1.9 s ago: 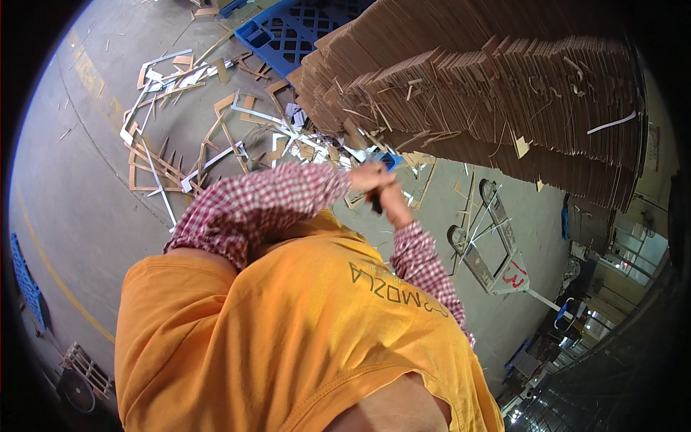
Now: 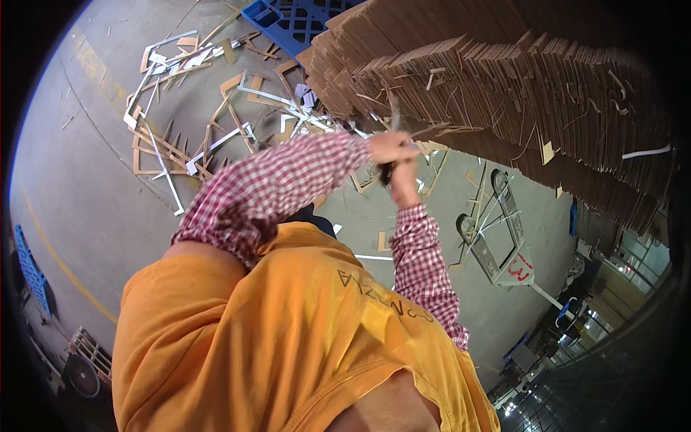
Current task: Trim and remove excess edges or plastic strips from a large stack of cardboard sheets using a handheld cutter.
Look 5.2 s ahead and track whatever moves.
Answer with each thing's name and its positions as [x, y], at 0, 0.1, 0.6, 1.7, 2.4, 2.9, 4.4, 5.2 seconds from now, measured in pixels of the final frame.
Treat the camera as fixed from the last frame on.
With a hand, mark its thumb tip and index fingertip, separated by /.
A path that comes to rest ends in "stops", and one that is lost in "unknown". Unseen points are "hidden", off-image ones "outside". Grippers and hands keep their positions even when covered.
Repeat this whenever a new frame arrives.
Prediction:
green-handled long-nose pliers: [393, 144] [363, 190] [376, 174] [412, 138] [419, 140] [433, 144] [407, 180] [433, 160]
left hand: [413, 157]/[403, 153] [385, 183]/[379, 181] [394, 177]/[394, 171] [429, 149]/[428, 137] [353, 117]/[347, 103] [328, 124]/[323, 116] [400, 88]/[390, 87] [415, 90]/[399, 86]
right hand: [393, 150]/[384, 150] [366, 179]/[359, 177] [377, 171]/[372, 172] [405, 148]/[398, 147] [421, 150]/[406, 164] [436, 153]/[416, 161] [413, 182]/[398, 194] [442, 166]/[421, 180]

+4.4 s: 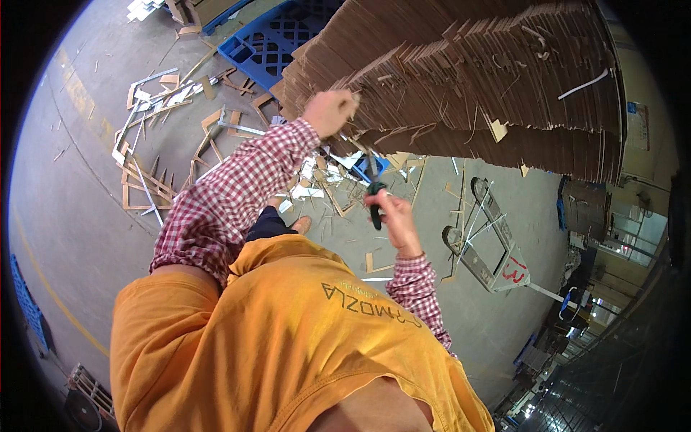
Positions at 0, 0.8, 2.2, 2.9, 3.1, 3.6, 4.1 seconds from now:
green-handled long-nose pliers: [375, 186] [395, 161] [431, 155] [407, 167] [455, 134] [434, 156] [415, 166]
left hand: [359, 103]/[350, 103] [372, 102]/[358, 101] [432, 96]/[422, 109] [386, 70]/[376, 60] [434, 68]/[428, 48] [428, 102]/[425, 94] [429, 75]/[425, 65]
right hand: [380, 186]/[368, 201] [403, 165]/[387, 182] [434, 161]/[417, 172] [413, 178]/[397, 181] [457, 147]/[433, 149] [439, 164]/[418, 171] [420, 174]/[402, 188]

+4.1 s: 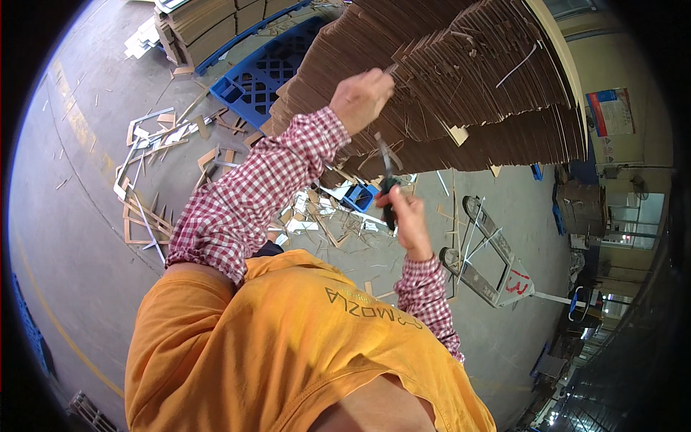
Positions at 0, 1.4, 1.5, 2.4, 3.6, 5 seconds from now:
green-handled long-nose pliers: [389, 181] [413, 148] [414, 125] [396, 178] [404, 148] [388, 150]
left hand: [389, 96]/[385, 87] [314, 113]/[313, 116] [329, 112]/[327, 115] [304, 121]/[304, 127] [364, 100]/[358, 83] [350, 124]/[342, 124]
right hand: [393, 188]/[380, 203] [429, 156]/[401, 169] [433, 131]/[404, 143] [408, 187]/[389, 198] [406, 158]/[391, 169] [393, 158]/[380, 165]

